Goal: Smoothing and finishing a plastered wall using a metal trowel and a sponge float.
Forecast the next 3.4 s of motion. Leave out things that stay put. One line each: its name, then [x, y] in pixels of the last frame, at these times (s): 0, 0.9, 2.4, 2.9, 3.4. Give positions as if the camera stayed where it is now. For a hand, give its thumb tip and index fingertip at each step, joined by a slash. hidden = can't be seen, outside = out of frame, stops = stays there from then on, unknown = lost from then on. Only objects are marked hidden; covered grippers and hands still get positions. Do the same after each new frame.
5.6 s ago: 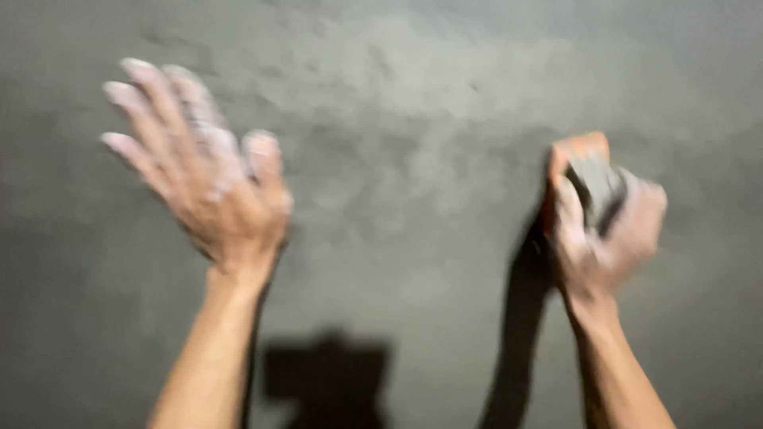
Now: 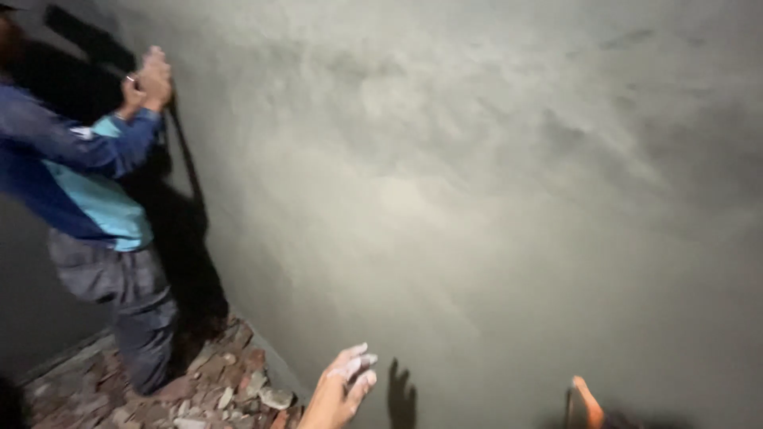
orange sponge float: [587, 405] [470, 145] [454, 202] [459, 167] [479, 118]
left hand: [370, 368]/[371, 352] [357, 111]/[358, 88] [379, 114]/[374, 91] [373, 108]/[369, 86] [374, 107]/[370, 83]
right hand: [561, 410]/[566, 384] [482, 181]/[456, 142] [461, 227]/[463, 197] [457, 193]/[466, 167] [470, 159]/[488, 137]

